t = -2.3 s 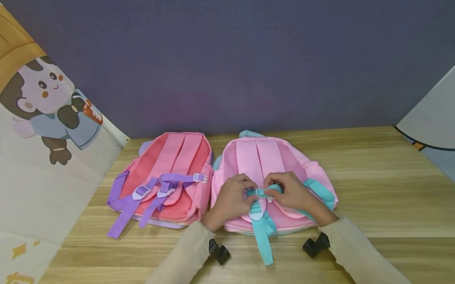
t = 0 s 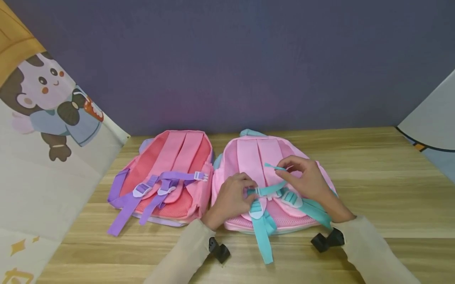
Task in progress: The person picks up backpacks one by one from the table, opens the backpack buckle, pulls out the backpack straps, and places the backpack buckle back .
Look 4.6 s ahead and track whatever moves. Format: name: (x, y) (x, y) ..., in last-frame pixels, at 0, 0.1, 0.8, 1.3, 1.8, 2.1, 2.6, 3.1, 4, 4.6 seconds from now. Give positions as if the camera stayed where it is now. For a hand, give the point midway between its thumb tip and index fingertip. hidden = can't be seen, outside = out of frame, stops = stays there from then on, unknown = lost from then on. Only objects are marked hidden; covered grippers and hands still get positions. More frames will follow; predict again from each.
right hand: (279, 172) (283, 169) (309, 169) (313, 177) (284, 178) (263, 191) (261, 193) (262, 191) (264, 190) (269, 187)

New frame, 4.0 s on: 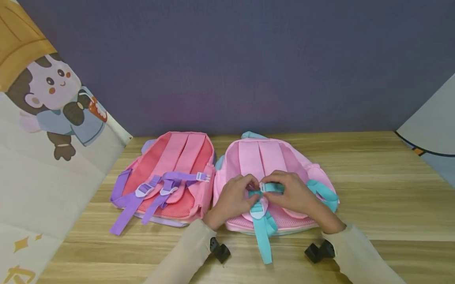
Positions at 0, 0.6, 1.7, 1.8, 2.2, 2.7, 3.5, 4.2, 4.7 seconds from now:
left hand: (261, 193) (261, 194) (272, 190) (271, 191) (273, 193) (271, 194) (271, 195) (270, 196) (265, 196)
right hand: (265, 191) (270, 189) (274, 187) (274, 188) (273, 188) (273, 189) (280, 191) (284, 191) (287, 190)

